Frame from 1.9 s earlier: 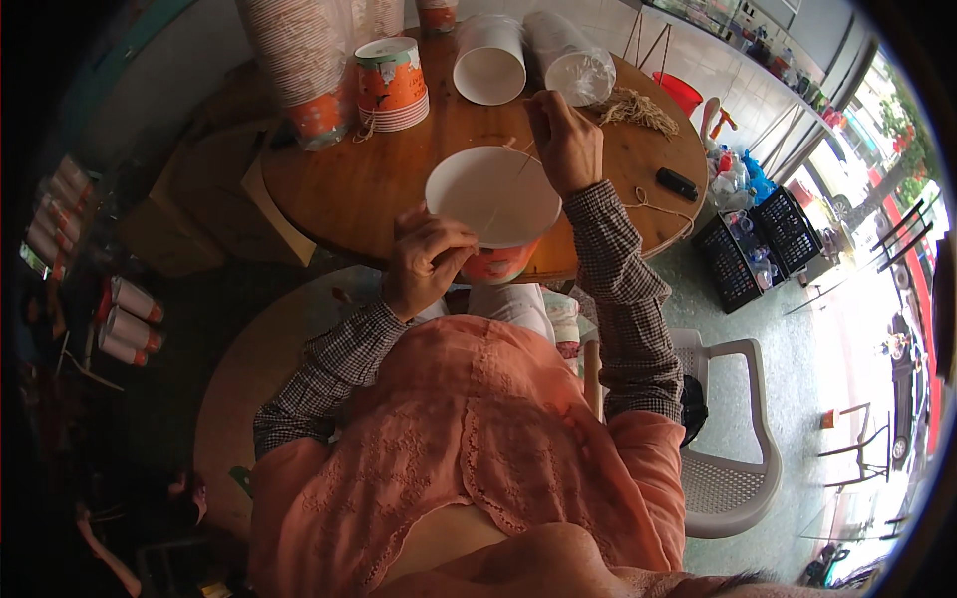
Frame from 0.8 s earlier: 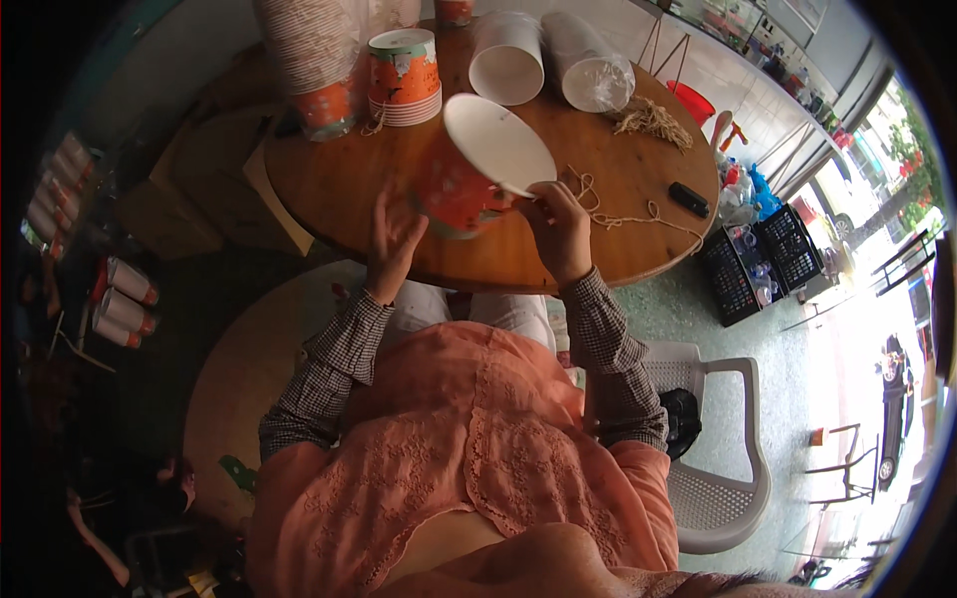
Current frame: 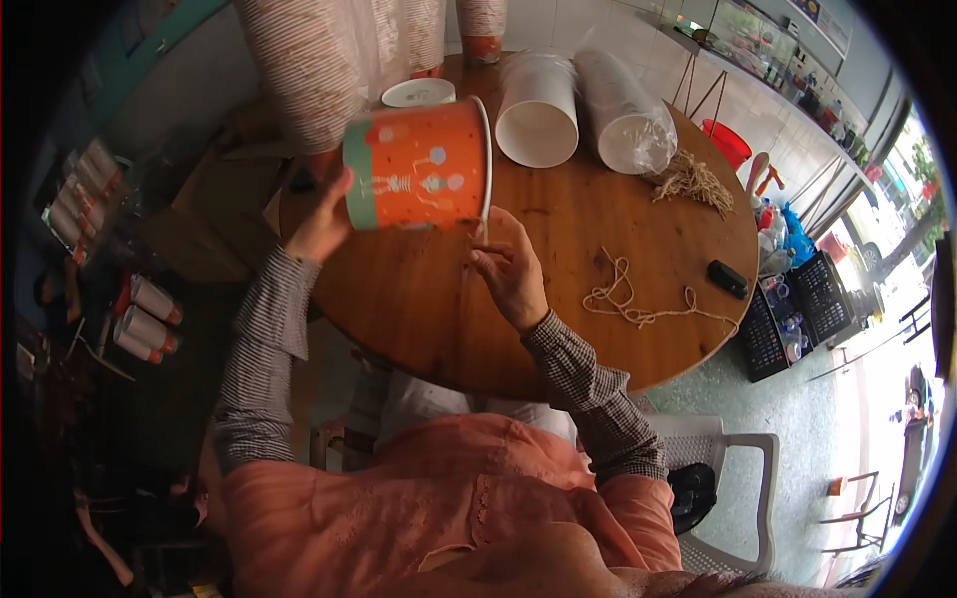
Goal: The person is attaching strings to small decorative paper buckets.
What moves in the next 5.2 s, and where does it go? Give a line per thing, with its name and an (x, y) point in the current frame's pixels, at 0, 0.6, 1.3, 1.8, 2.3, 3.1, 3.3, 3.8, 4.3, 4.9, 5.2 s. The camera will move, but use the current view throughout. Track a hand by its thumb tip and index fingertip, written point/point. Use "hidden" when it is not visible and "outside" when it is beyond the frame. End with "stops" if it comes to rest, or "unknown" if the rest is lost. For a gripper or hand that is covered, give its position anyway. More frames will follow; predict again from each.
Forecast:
orange paper bucket: (419, 164) (412, 64) (417, 64) (366, 62) (419, 85) (420, 117) stops
left hand: (347, 171)/(365, 146) (420, 48)/(402, 5) (471, 41)/outside (415, 30)/outside (440, 58)/(418, 29) (420, 99)/(432, 64) (429, 106)/(438, 74) (419, 113)/(424, 96) (492, 220)/(496, 209) (511, 159)/(495, 131) (515, 155)/(506, 143)
right hand: (479, 253)/(492, 224) (477, 277)/(481, 239) (475, 291)/(476, 251) (473, 298)/(467, 259) (476, 302)/(470, 261) (469, 303)/(467, 265) (471, 303)/(468, 266) (475, 298)/(472, 265) (591, 215)/(594, 211) (571, 165)/(583, 150) (569, 157)/(580, 156)

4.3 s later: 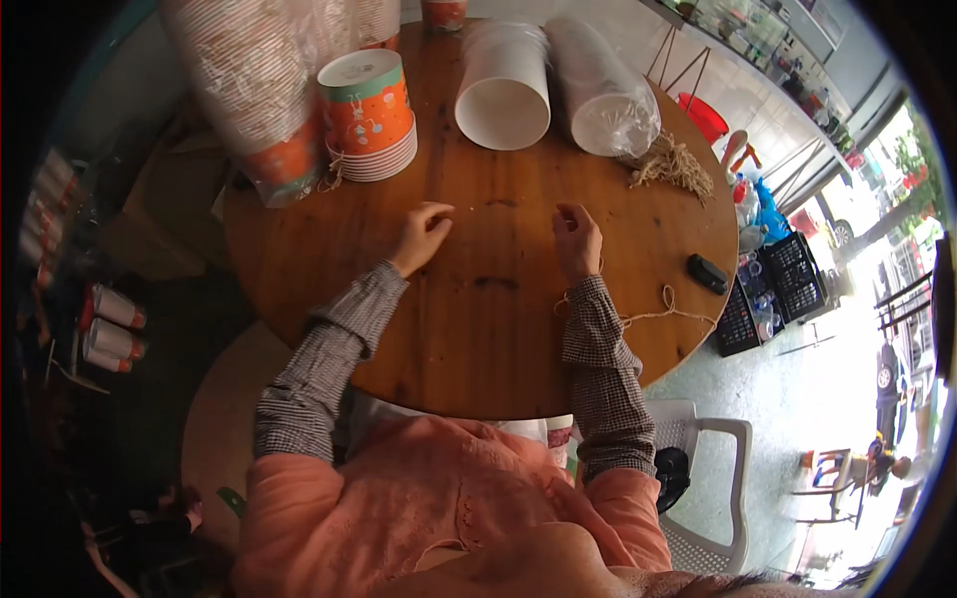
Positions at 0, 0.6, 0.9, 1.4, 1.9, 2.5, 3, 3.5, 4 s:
orange paper bucket: (502, 112) (502, 112) (511, 114) (505, 119) (512, 127) (455, 177) (458, 242) stops
piece of beige string: hidden hidden hidden hidden hidden (587, 295) (576, 310) stops
left hand: (447, 215)/(451, 203) (469, 144)/(450, 113) (472, 139)/(463, 125) (467, 137)/(461, 127) (478, 149)/(468, 127) (408, 200)/(394, 153) (407, 262)/(386, 217) (491, 350)/(481, 354) (468, 362)/(471, 358)
right hand: (559, 209)/(562, 204) (536, 148)/(550, 131) (534, 140)/(547, 138) (547, 134)/(558, 136) (554, 149)/(560, 121) (584, 231)/(588, 226) (581, 266)/(582, 267) (506, 358)/(505, 351) (486, 370)/(493, 362)

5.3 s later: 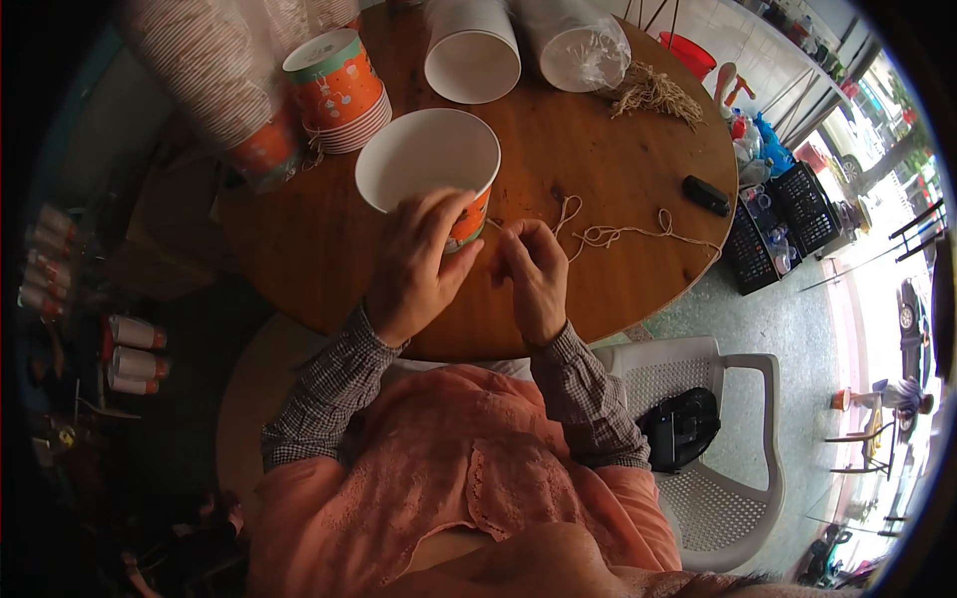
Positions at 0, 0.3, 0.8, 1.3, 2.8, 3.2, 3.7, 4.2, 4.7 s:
orange paper bucket: (429, 173) (430, 177) (429, 178) (428, 177) (430, 177) (428, 177) (428, 176) (427, 176) (434, 193)
piece of beige string: (565, 221) (564, 226) (564, 225) (564, 226) (565, 228) (564, 226) (565, 227) (568, 212) (481, 225)
left hand: (473, 234)/(470, 197) (469, 216)/(473, 191) (465, 213)/(472, 192) (465, 215)/(468, 200) (467, 215)/(471, 199) (468, 212)/(464, 205) (472, 208)/(467, 199) (469, 198)/(456, 196) (454, 234)/(456, 192)
right hand: (509, 233)/(505, 239) (501, 220)/(493, 219) (495, 225)/(487, 222) (481, 219)/(477, 222) (479, 216)/(477, 216) (480, 215)/(480, 211) (480, 216)/(480, 213) (512, 204)/(512, 190) (472, 218)/(465, 215)

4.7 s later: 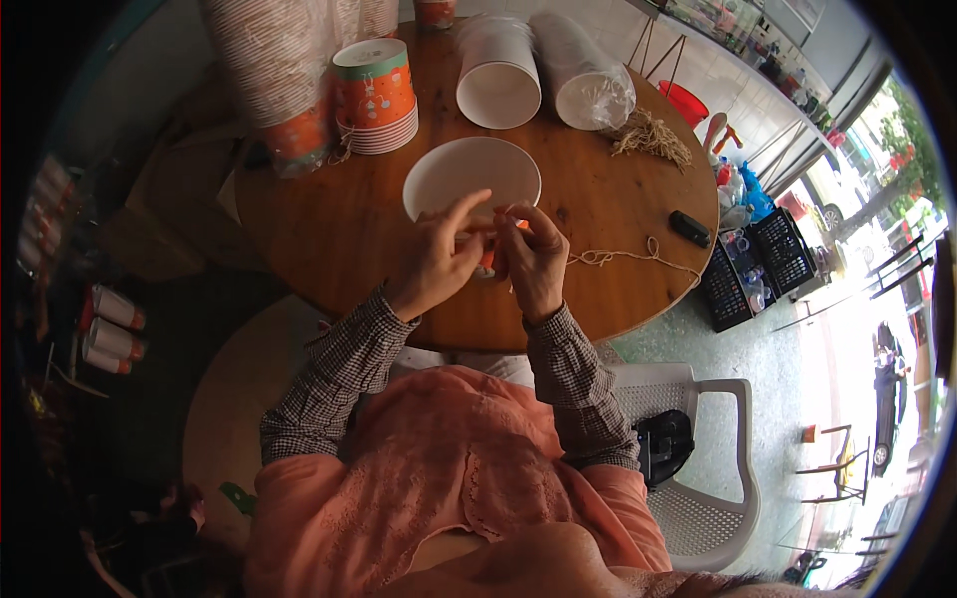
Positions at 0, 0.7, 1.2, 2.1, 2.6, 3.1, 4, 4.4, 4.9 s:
orange paper bucket: (473, 191) (474, 233) (521, 348) stops
piece of beige string: (508, 224) (531, 264) (538, 286) (545, 295) (566, 286) (546, 317) (532, 293) (538, 308) (529, 293)
left hand: (485, 229)/(491, 194) (514, 262)/(518, 250) (536, 262)/(539, 247) (537, 282)/(538, 269) (539, 274)/(537, 267) (545, 262)/(545, 263) (529, 255)/(530, 250) (535, 269)/(537, 258) (529, 265)/(528, 250)
right hand: (502, 217)/(495, 215) (555, 239)/(550, 239) (553, 233)/(553, 246) (545, 233)/(555, 248) (580, 222)/(579, 222) (564, 279)/(566, 259) (563, 283)/(569, 275) (542, 268)/(544, 266) (553, 263)/(544, 259)

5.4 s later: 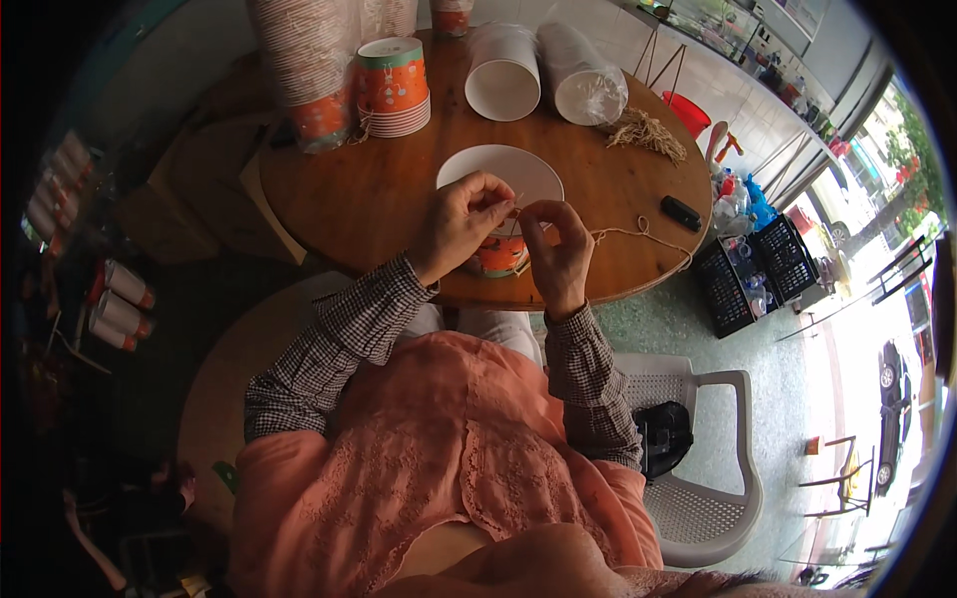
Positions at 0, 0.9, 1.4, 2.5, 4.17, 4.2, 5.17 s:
orange paper bucket: (499, 209) (499, 209) (499, 209) (499, 209) (512, 208) (510, 207) (457, 184)
piece of beige string: (514, 224) (522, 237) (529, 241) (538, 219) (608, 210) (609, 210) (467, 222)
left hand: (511, 203)/(513, 197) (508, 199)/(522, 204) (515, 199)/(529, 201) (528, 205)/(528, 200) (520, 234)/(519, 229) (514, 229)/(515, 224) (501, 263)/(511, 249)
right hand: (528, 218)/(531, 211) (529, 211)/(540, 201) (541, 211)/(547, 199) (563, 213)/(561, 210) (666, 179)/(666, 166) (665, 183)/(664, 169) (521, 256)/(510, 246)

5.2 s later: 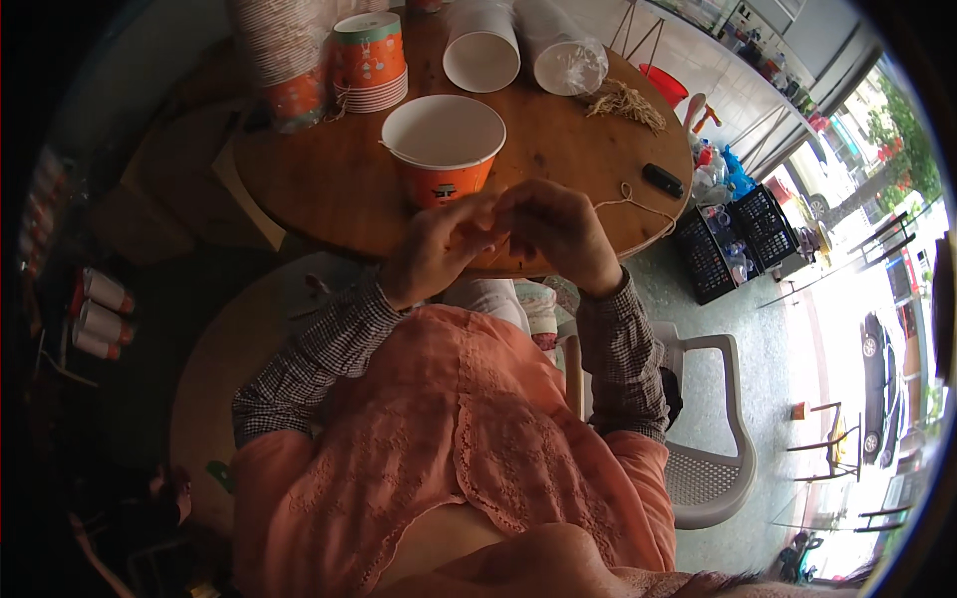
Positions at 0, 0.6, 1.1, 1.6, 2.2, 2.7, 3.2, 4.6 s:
orange paper bucket: (444, 148) (444, 148) (444, 148) (444, 148) (464, 172) stops
piece of beige string: (456, 187) (430, 192) (445, 200) (504, 216) (485, 194) (456, 180) (468, 178) (475, 181)
piece of beige string: (628, 200) (609, 167) (617, 174) stops
left hand: (492, 227)/(501, 213) (468, 225)/(477, 227) (471, 220)/(479, 211) (458, 233)/(465, 208) (414, 167)/(405, 167) (465, 247)/(445, 259) (462, 261)/(460, 257) (476, 242)/(478, 229)
right hand: (512, 219)/(501, 209) (631, 137)/(631, 138) (498, 239)/(467, 252) (545, 230)/(526, 224) (507, 244)/(509, 237) (478, 273)/(473, 259) (489, 269)/(490, 260) (519, 242)/(516, 243)

